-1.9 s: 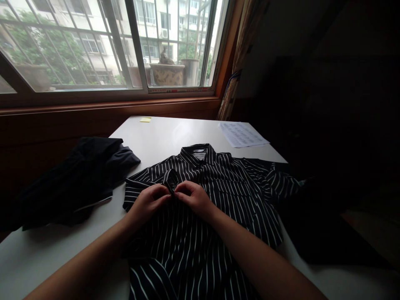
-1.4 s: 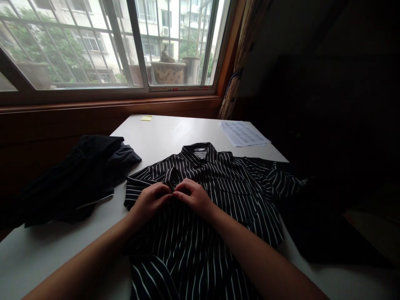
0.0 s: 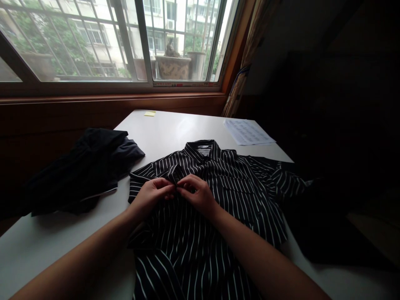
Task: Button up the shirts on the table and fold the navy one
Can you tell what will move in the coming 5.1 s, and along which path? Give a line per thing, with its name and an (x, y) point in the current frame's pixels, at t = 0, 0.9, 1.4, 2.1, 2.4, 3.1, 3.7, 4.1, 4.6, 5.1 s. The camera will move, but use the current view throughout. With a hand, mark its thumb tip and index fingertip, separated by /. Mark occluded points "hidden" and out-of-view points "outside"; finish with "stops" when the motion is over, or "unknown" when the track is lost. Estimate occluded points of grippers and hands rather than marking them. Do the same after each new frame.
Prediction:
black shirt with white stripes: (211, 219) (211, 220) (210, 220) (210, 220) (210, 221) (210, 223) (206, 231) (209, 233) (214, 242) (201, 253)
left hand: (176, 186)/(174, 189) (174, 185)/(173, 188) (175, 185)/(176, 189) (166, 177)/(165, 178) (149, 166)/(147, 167) (156, 177)/(157, 171) (168, 198)/(171, 180) (162, 195)/(164, 180) (170, 255)/(177, 235) unknown
right hand: (178, 190)/(178, 186) (180, 187)/(176, 187) (179, 190)/(178, 185) (181, 185)/(184, 185) (183, 184)/(183, 180) (180, 191)/(176, 190) (207, 186)/(203, 181) (238, 224)/(230, 207) (255, 247)/(246, 242) outside

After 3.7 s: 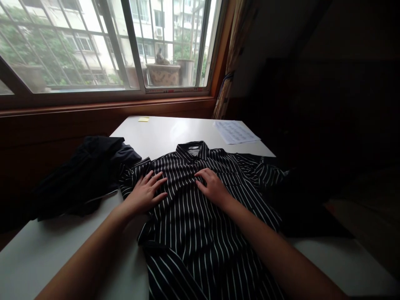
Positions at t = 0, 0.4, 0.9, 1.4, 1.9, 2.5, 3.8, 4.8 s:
black shirt with white stripes: (200, 220) (203, 222) (207, 228) (196, 239) (196, 232) (196, 220) stops
left hand: (166, 195)/(167, 179) (160, 193)/(161, 180) (169, 242)/(175, 226) unknown
right hand: (199, 182)/(196, 178) (227, 212)/(220, 198) (241, 229)/(233, 226) (235, 268)/(235, 272) (197, 181)/(193, 179) (199, 178)/(196, 179) (197, 182)/(195, 178) (197, 183)/(194, 182)

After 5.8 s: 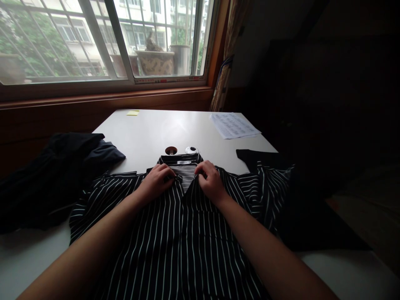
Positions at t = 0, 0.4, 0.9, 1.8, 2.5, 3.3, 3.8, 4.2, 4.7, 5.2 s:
black shirt with white stripes: (181, 233) (181, 233) (182, 234) (184, 244) (182, 252) (182, 242) stops
left hand: (172, 179)/(175, 178) (170, 176)/(170, 174) (170, 174)/(170, 173) (183, 203)/(180, 202) (180, 203)/(179, 201) (182, 204)/(179, 202) (181, 202)/(181, 199) stops
right hand: (203, 175)/(197, 175) (188, 196)/(178, 196) (186, 191)/(184, 193) (185, 192)/(184, 193) (185, 202)/(184, 201) (186, 201)/(185, 202) (184, 202)/(185, 203) (184, 205)/(182, 193) (186, 203)/(186, 203) (185, 204)/(185, 203)

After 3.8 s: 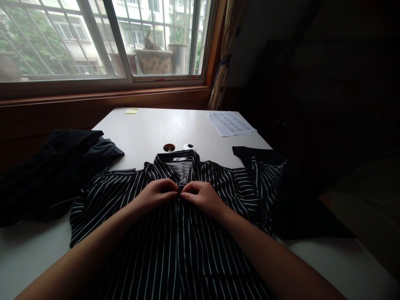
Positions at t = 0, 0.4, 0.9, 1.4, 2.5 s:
right hand: (182, 195)/(182, 195) (181, 198)/(180, 186) (183, 196)/(183, 196) (182, 197)/(182, 196) (192, 191)/(191, 191)

